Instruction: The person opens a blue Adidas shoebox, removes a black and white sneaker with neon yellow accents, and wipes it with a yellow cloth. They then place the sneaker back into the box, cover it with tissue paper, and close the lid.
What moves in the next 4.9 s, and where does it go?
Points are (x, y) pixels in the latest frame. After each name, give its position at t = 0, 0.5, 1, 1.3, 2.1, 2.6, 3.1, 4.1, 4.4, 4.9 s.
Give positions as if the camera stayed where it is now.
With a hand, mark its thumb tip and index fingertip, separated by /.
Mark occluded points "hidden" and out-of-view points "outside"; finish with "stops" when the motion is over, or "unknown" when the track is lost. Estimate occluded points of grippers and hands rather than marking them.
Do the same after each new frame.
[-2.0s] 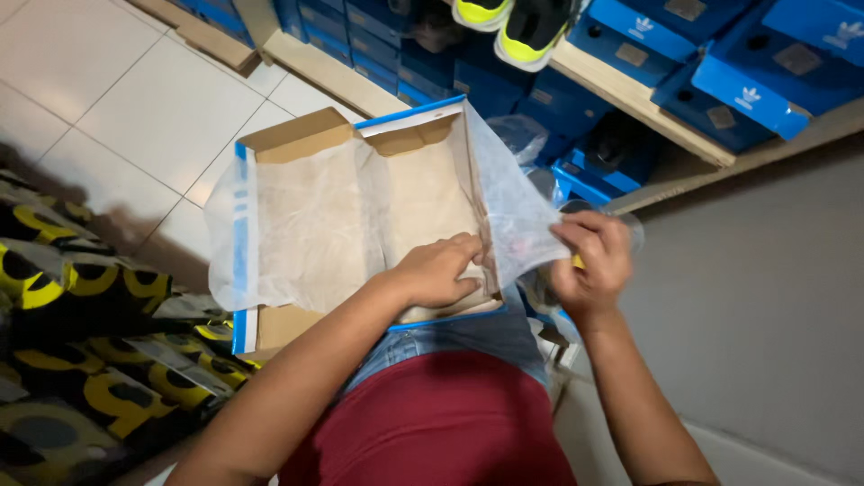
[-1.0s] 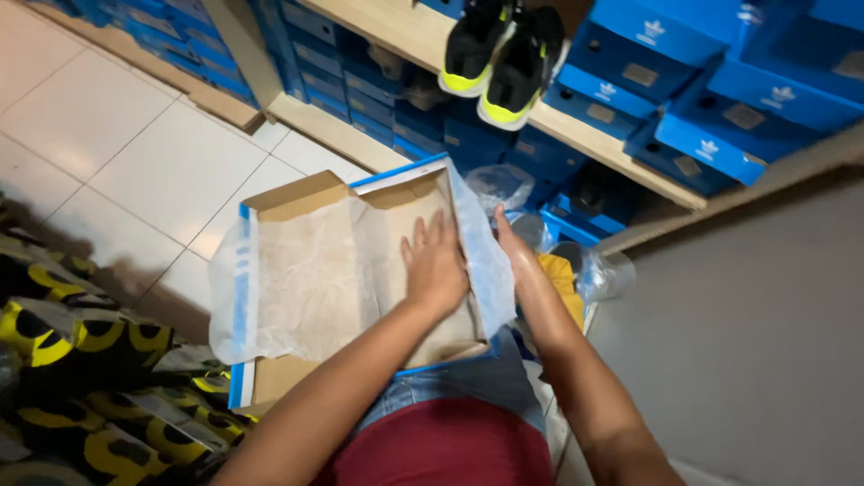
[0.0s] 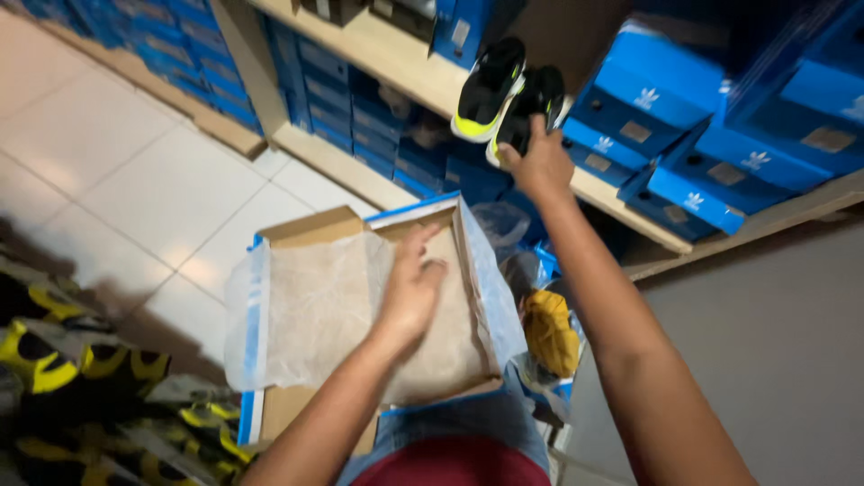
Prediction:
black, white and neon yellow sneaker: (529, 115) (549, 69) (477, 137) (419, 211) (429, 312) (424, 311) (428, 322) (419, 297) (428, 312) (417, 321)
left hand: (440, 271)/(437, 233) (368, 232)/(370, 205) (408, 167)/(413, 142) (389, 230)/(374, 209) (427, 314)/(395, 299) (425, 322)/(393, 306) (432, 341)/(399, 320) (458, 299)/(454, 315) (487, 363)/(472, 320) (458, 367)/(440, 321)
right hand: (501, 153)/(532, 124) (519, 124)/(553, 104) (527, 250)/(551, 218) (498, 332)/(508, 252) (475, 340)/(463, 299) (474, 347)/(462, 310) (461, 356)/(456, 323) (506, 378)/(511, 364) (500, 387)/(475, 361) (482, 387)/(494, 365)

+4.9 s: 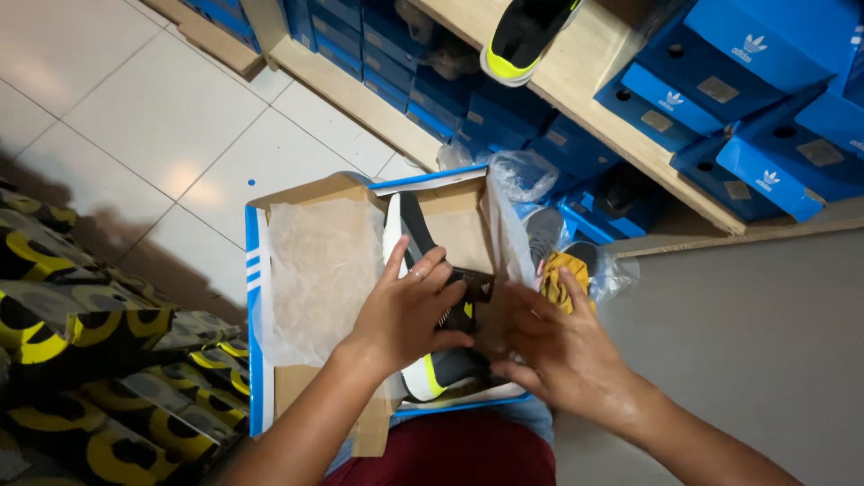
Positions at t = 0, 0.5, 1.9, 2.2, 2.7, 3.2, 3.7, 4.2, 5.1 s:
blue Adidas shoebox: (386, 304) (379, 305) (379, 305) (379, 305) (385, 299) (376, 331) (368, 354) (368, 354) (370, 326)
black, white and neon yellow sneaker: (429, 300) (437, 299) (414, 340) stops
black, white and neon yellow sneaker: (529, 35) (529, 35) (386, 98) (396, 114) (517, 263) (562, 277) (690, 168) (448, 236) (568, 290)
left hand: (471, 350)/(454, 299) (493, 352)/(486, 290) (420, 190)/(417, 178) (402, 246)/(418, 196) (445, 188)/(424, 146) (393, 212)/(393, 200) (453, 174)/(449, 160) (340, 167)/(350, 123) (391, 231)/(389, 230)
right hand: (497, 378)/(509, 351) (515, 366)/(489, 331) (452, 312)/(445, 260) (501, 296)/(467, 155) (539, 383)/(522, 296) (608, 394)/(530, 296) (638, 232)/(609, 216) (541, 368)/(512, 208) (583, 385)/(585, 273)

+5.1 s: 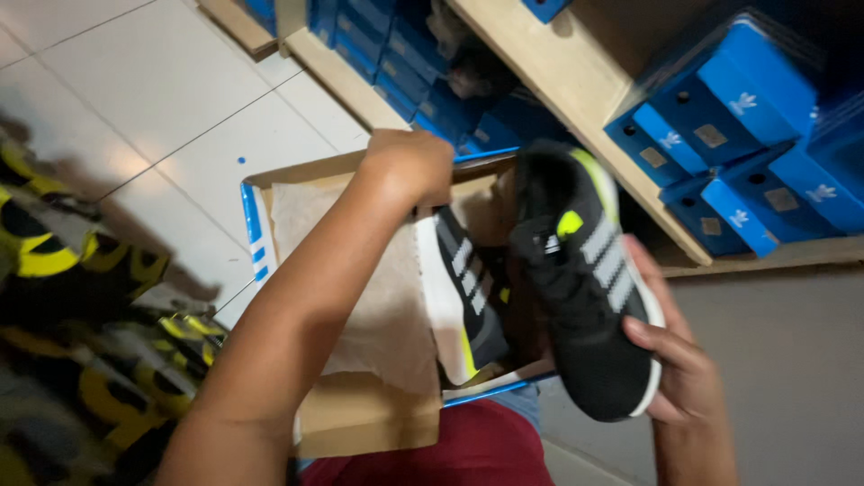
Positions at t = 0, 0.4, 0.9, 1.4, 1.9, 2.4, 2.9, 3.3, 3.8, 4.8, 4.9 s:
blue Adidas shoebox: (401, 290) (404, 295) (399, 295) (400, 292) (406, 292) (412, 282) (410, 286) (405, 292) (412, 287) (442, 277) (438, 274)
black, white and neon yellow sneaker: (462, 286) (462, 286) (462, 286) (462, 286) (462, 286) (462, 286) (462, 286) (462, 286) (462, 286) (480, 291) (477, 291)
black, white and neon yellow sneaker: (590, 277) (522, 229) (498, 247) (535, 274) (515, 245) (533, 244) (523, 242) (514, 245) (517, 258) (538, 256) (535, 257)
white tissue paper: (378, 290) (378, 290) (378, 290) (378, 290) (378, 290) (378, 290) (378, 290) (378, 290) (378, 290) (552, 254) (567, 248)
left hand: (438, 202)/(431, 203) (452, 207)/(437, 180) (400, 203)/(402, 192) (437, 211)/(440, 178) (441, 208)/(436, 188) (450, 212)/(451, 170) (450, 218)/(459, 167) (443, 220)/(460, 167) (467, 223)/(476, 159) (518, 326)/(555, 271) (515, 324)/(553, 269)
right hand: (631, 335)/(624, 251) (520, 316)/(558, 259) (492, 353)/(526, 290) (561, 319)/(577, 246) (538, 283)/(563, 235) (506, 285)/(492, 248) (502, 279)/(482, 263) (495, 287)/(475, 261) (527, 307)/(527, 267) (591, 265)/(584, 256) (616, 271)/(601, 270)

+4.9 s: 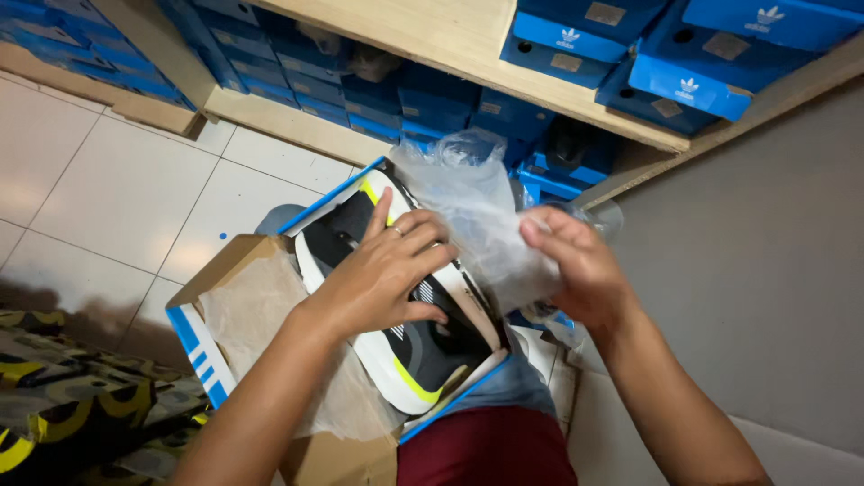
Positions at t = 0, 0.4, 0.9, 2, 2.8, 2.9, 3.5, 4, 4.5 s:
blue Adidas shoebox: (337, 324) (325, 305) (325, 305) (325, 305) (344, 298) (342, 296) (343, 294) (363, 292) (367, 293)
black, white and neon yellow sneaker: (375, 328) (348, 284) stops
black, white and neon yellow sneaker: (428, 263) (406, 246) stops
white tissue paper: (475, 227) (469, 219) (500, 202) (385, 260) (384, 268) (382, 271) (385, 274) (365, 276) (359, 273)
left hand: (442, 335)/(453, 266) (436, 187)/(431, 134) (428, 127)/(419, 131) (320, 199)/(323, 189) (342, 192)/(355, 195) (413, 202)/(434, 192) (471, 216)/(479, 175) (457, 350)/(461, 344) (446, 363)/(432, 356)
right hand: (528, 234)/(517, 236) (508, 260)/(503, 250) (565, 274)/(593, 215) (406, 398)/(393, 383) (482, 311)/(475, 291) (490, 299)/(475, 290) (491, 347)/(488, 339) (492, 383)/(503, 320) (498, 367)/(488, 347)

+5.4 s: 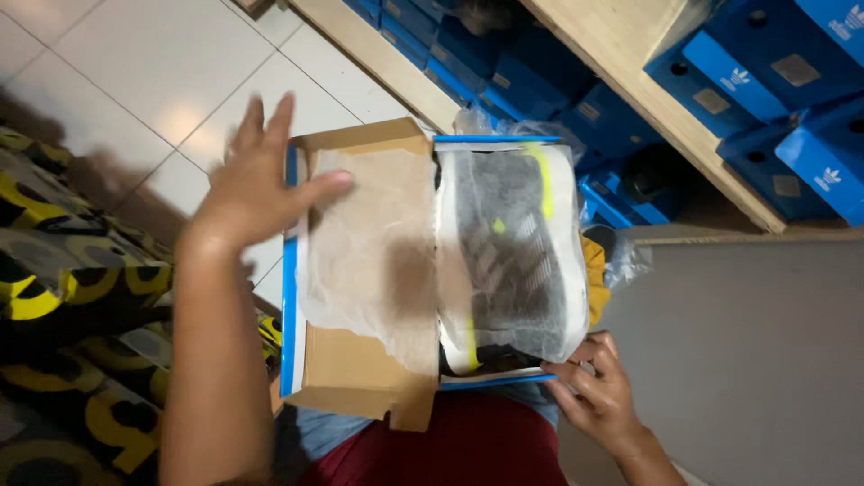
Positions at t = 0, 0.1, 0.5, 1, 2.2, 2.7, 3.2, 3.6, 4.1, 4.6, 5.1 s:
blue Adidas shoebox: (435, 266) (435, 261) (387, 222) (433, 227) (428, 236) (423, 236) (439, 238) (451, 243) stops
white tissue paper: (443, 257) (443, 257) (423, 216) (456, 229) (459, 234) (456, 230) (465, 240) (457, 232) (461, 200) (505, 261) (485, 263)
left hand: (356, 185)/(292, 99) (309, 186)/(272, 125) (258, 137)/(288, 63) (352, 106)/(383, 63) (497, 413)/(519, 290) (469, 386)/(458, 264) (374, 174)/(333, 152) (353, 178)/(353, 129) (373, 199)/(382, 115) (491, 442)/(553, 427) (491, 411)/(486, 426)
right hand: (549, 387)/(545, 372) (542, 385)/(542, 371) (467, 482)/(459, 417) (514, 273)/(495, 251) (489, 237)/(465, 220) (509, 218)/(502, 204) (461, 109)/(455, 82) (464, 120)/(459, 113) (564, 62)/(565, 35) (666, 266)/(654, 262) (623, 294)/(613, 304)

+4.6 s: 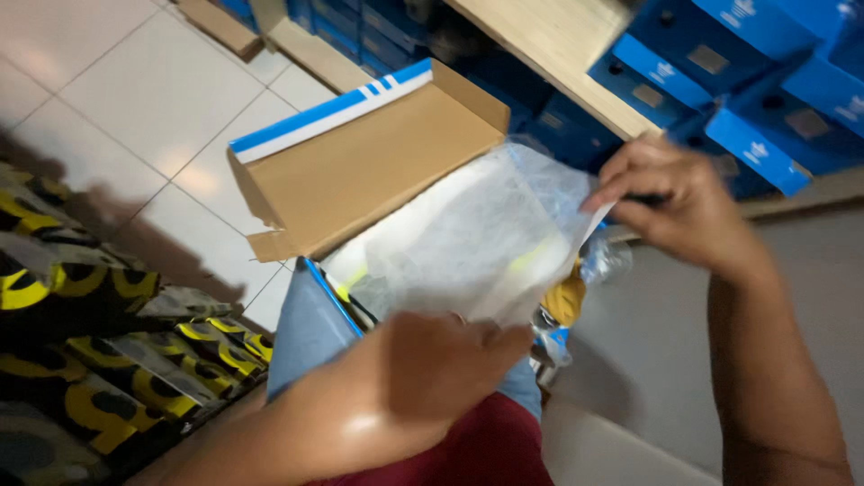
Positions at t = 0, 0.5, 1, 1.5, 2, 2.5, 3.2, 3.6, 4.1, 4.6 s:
blue Adidas shoebox: (405, 209) (405, 209) (405, 209) (405, 209) (415, 207) (416, 206) (417, 215) (414, 210) (421, 214) (423, 220)
white tissue paper: (466, 236) (457, 253) (461, 236) (462, 248) (456, 239) (451, 235) (448, 240) (444, 240) (454, 249) (450, 246)
left hand: (447, 384)/(501, 364) (464, 384)/(461, 400) (510, 357)/(506, 335) (468, 372)/(468, 373) (461, 351)/(464, 347) (468, 356)/(460, 348) (448, 394)/(450, 341) (436, 389)/(410, 365) (417, 390)/(381, 362) (401, 388)/(374, 375)
right hand: (599, 218)/(587, 215) (579, 262)/(569, 271) (588, 282)/(562, 262) (542, 317)/(525, 305) (541, 292)/(527, 295) (516, 317)/(501, 310) (524, 347)/(485, 337) (500, 350)/(449, 346) (516, 348)/(490, 336) (569, 294)/(540, 286)

